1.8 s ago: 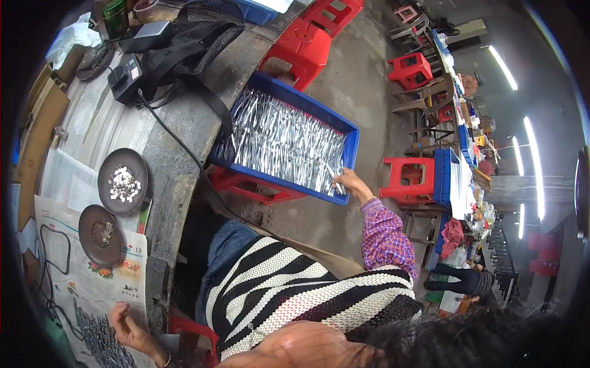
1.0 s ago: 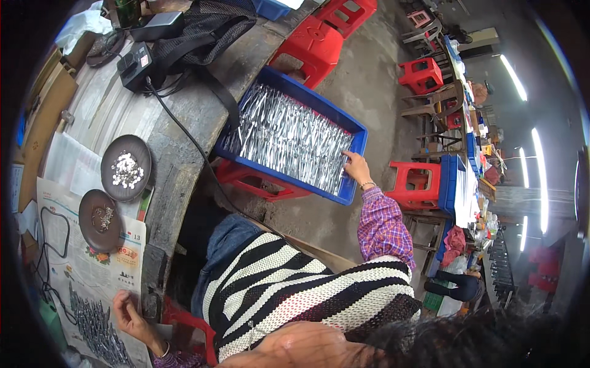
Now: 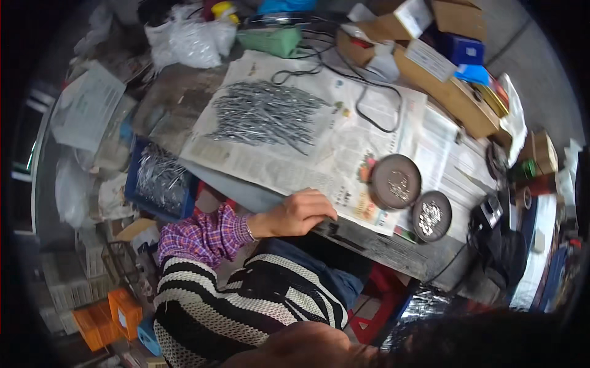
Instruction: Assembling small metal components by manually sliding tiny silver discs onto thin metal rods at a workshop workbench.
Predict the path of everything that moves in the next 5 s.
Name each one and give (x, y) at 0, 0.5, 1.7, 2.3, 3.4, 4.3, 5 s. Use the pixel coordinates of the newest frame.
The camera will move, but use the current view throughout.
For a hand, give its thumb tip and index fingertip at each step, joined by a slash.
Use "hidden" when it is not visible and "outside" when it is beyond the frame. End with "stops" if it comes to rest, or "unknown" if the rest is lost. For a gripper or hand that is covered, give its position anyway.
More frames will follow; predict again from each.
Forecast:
newspaper sheet: (318, 143) (318, 143) (325, 145) (319, 129) stops
pile of thin metal rods: (265, 114) (265, 114) (265, 114) (265, 114) (276, 114) (279, 115) (280, 110)
left hand: (321, 217)/(330, 216) (283, 182)/(292, 177) (255, 66)/(249, 62) (230, 82)/(230, 73) (255, 89)/(259, 85) (233, 110)/(237, 103) (269, 142)/(268, 136)
right hand: (411, 330)/(416, 323) (378, 281)/(377, 269) (428, 98)/(426, 92) (393, 102)/(394, 81) (304, 105)/(308, 86) (262, 274)/(240, 244) outside/(295, 362)

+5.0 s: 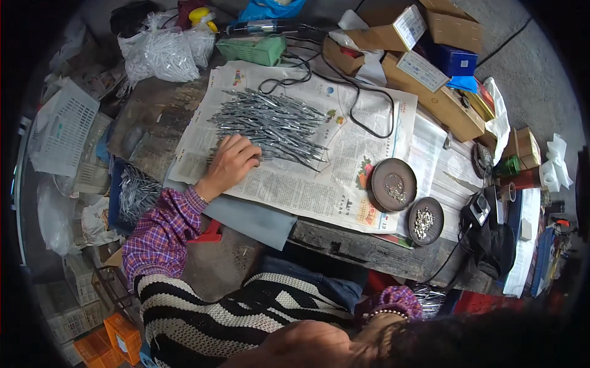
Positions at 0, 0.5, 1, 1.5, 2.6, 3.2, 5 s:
thin metal rod tool: hidden hidden hidden (343, 242) (375, 256) (374, 258) (369, 259)
left hand: (256, 163)/(255, 156) (283, 159)/(288, 152) (283, 161)/(288, 158) (338, 241)/(346, 236) (390, 184)/(392, 182) (375, 162)/(377, 159) (390, 192)/(393, 191)
right hand: outside outside (319, 334)/(311, 331) (340, 250)/(343, 233) (378, 261)/(367, 258) (377, 262)/(367, 258) (373, 262)/(361, 259)

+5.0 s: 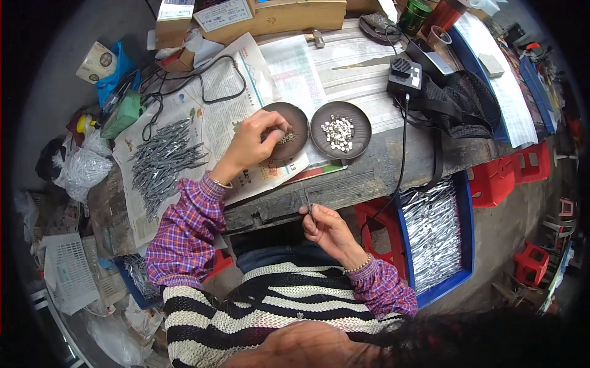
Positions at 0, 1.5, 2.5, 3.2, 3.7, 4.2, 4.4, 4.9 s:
thin metal rod tool: (310, 207) (296, 215) (292, 216) (281, 218) (270, 204) stops
left hand: (279, 133)/(282, 130) (284, 201)/(285, 195) (282, 211)/(286, 204) (272, 204)/(275, 200) (267, 203)/(268, 198) (267, 206)/(267, 201) (269, 208)/(269, 201) (272, 210)/(270, 204)
right hand: (315, 207)/(300, 212) (297, 221)/(287, 209) (295, 224)/(286, 217) (297, 223)/(292, 212) (361, 162)/(355, 147) (350, 159)/(350, 149) (363, 146)/(365, 131) (362, 167)/(357, 151)

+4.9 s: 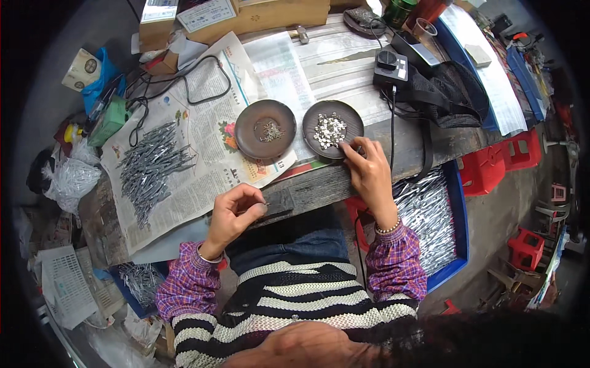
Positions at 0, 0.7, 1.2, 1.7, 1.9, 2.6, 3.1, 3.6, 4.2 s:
thin metal rod tool: (264, 206) (264, 190) (271, 203) (277, 205) (279, 205) (288, 206) (287, 207) (279, 203) (278, 205)
left hand: (262, 209)/(260, 203) (268, 203)/(267, 189) (264, 211)/(269, 196) (269, 213)/(275, 199) (270, 212)/(275, 200) (280, 214)/(287, 204) (274, 212)/(282, 201) (269, 212)/(276, 201) (271, 212)/(276, 202)
right hand: (351, 161)/(345, 145) (344, 161)/(346, 152) (284, 205)/(282, 203) (285, 206)/(283, 204) (285, 206)/(283, 202) (291, 208)/(291, 204) (293, 202)/(291, 207) (282, 207)/(283, 207) (295, 195)/(295, 191)

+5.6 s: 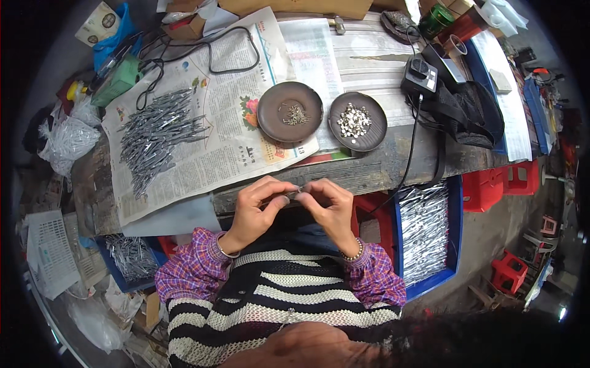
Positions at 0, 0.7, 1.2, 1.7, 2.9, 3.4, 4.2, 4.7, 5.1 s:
thin metal rod tool: (294, 194) (293, 192) (183, 218) (192, 213) (253, 164) (243, 163) stops
left hand: (285, 200)/(293, 189) (284, 199)/(290, 189) (189, 216)/(188, 216) (192, 213)/(192, 213) (245, 162)/(248, 152) (191, 123)/(194, 119) (265, 198)/(271, 193) (206, 135)/(207, 131) (257, 122)/(265, 112)
right hand: (302, 194)/(306, 190) (300, 194)/(302, 190) (310, 192)/(309, 192) (303, 194)/(303, 188) (278, 207)/(276, 206) (277, 216)/(277, 212) (278, 211)/(273, 202) (280, 207)/(273, 200) (283, 210)/(275, 200)

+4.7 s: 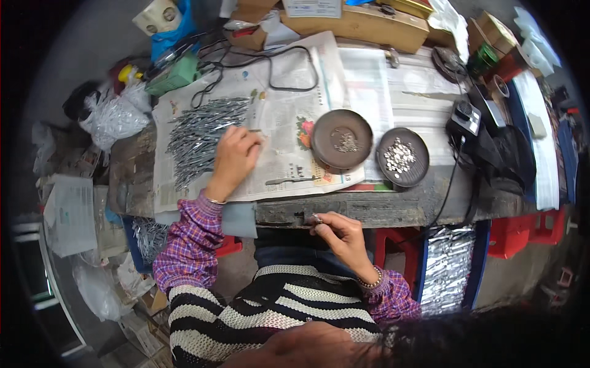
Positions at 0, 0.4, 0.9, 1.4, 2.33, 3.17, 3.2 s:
thin metal rod tool: (316, 220) (317, 220) (327, 227) (346, 224) (342, 224) (317, 195) (317, 195)
left hand: (256, 146)/(257, 144) (308, 144)/(317, 135) (342, 145)/(344, 141) (336, 166)/(340, 161) (334, 205)/(339, 201) (317, 197)/(320, 192) (315, 196)/(318, 192)
right hand: (317, 227)/(311, 220) (319, 230)/(314, 220) (329, 234)/(321, 224) (347, 221)/(336, 209) (340, 223)/(334, 207) (371, 204)/(375, 192) (376, 198)/(380, 184)

